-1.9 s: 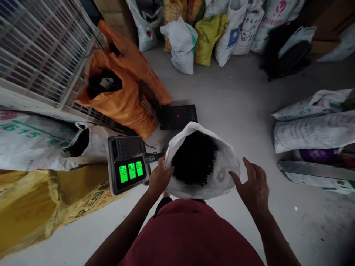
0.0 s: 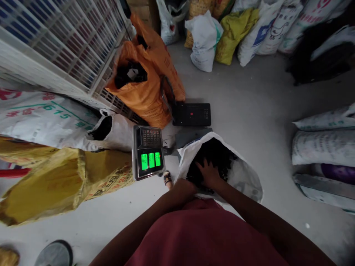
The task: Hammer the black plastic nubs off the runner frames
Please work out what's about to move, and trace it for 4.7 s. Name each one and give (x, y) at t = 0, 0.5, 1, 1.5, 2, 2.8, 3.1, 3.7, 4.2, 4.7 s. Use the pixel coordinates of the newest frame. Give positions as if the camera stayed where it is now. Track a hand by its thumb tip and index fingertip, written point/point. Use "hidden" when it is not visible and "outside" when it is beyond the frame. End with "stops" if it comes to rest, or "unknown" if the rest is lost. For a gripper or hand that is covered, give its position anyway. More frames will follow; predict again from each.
white woven sack of black plastic parts: (219, 167) (223, 158) (224, 161) (225, 157) (218, 156) (218, 155) (227, 156) (229, 153) (226, 153) (221, 175)
small bunch of black plastic runner frames: hidden hidden (221, 164) (226, 163) (233, 164) (234, 158) hidden hidden hidden hidden
left hand: (192, 194)/(191, 195) (195, 186)/(195, 187) (209, 200)/(207, 193) (217, 205)/(215, 202) (219, 209)/(216, 206) (218, 207)/(212, 203) (217, 206)/(211, 202) (218, 199)/(215, 196) (198, 187)/(201, 187) (194, 195)/(193, 198)
right hand: (204, 183)/(196, 163) (206, 170)/(199, 158) (217, 171)/(212, 159) (226, 170)/(224, 159) (234, 171)/(232, 158) (234, 166)/(233, 152) (225, 171)/(221, 154) (213, 192)/(211, 176) (210, 196)/(211, 198) (231, 179)/(236, 164)

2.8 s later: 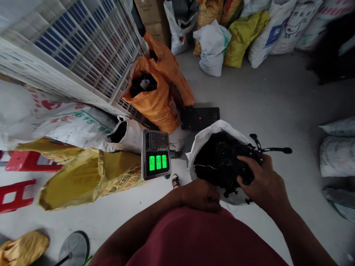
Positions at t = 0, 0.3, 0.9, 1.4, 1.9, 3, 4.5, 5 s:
white woven sack of black plastic parts: (219, 159) (228, 160) (230, 158) (229, 157) (223, 174) (224, 162) (234, 161) (234, 161)
large bunch of black plastic runner frames: hidden hidden hidden hidden hidden hidden (222, 159) (234, 179)
left hand: (221, 213)/(215, 209) (220, 213)/(215, 208) (220, 204)/(218, 202) (202, 191)/(206, 191) (199, 200)/(198, 203) (216, 200)/(219, 198) (242, 195)/(229, 183) (237, 179)/(221, 170)
right hand: (240, 172)/(238, 157) (231, 177)/(227, 160) (218, 198)/(216, 181) (215, 203)/(217, 205) (237, 186)/(242, 170) (254, 139)/(248, 132) (227, 144)/(223, 145) (248, 179)/(227, 175)

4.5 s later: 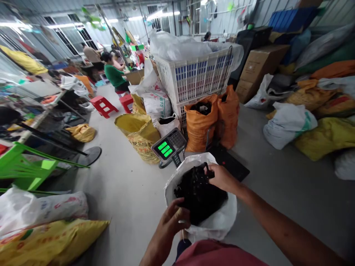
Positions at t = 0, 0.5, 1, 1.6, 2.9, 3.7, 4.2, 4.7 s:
white woven sack of black plastic parts: (201, 198) (201, 198) (201, 198) (201, 198) (201, 198) (198, 197) (184, 211) (187, 205)
large bunch of black plastic runner frames: (197, 183) (190, 200) (184, 209) (183, 203) (183, 201) (181, 214) (171, 223) (179, 211)
left hand: (182, 207)/(184, 200) (190, 199)/(189, 188) (180, 211)/(179, 205) (180, 204)/(179, 197) (176, 193)/(182, 189) (175, 201)/(182, 200) (165, 212)/(170, 208) (173, 200)/(178, 198)
right hand: (209, 179)/(206, 175) (199, 213)/(188, 192) (206, 200)/(196, 181) (201, 197)/(196, 194) (189, 199)/(188, 181) (219, 201)/(217, 203) (205, 197)/(205, 185) (210, 195)/(209, 184)

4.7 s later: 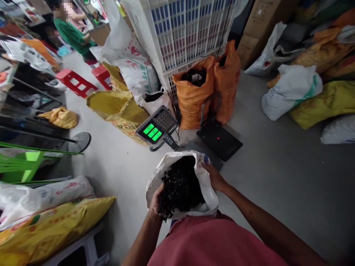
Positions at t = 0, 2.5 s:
right hand: (204, 174)/(203, 164) (200, 176)/(190, 172)

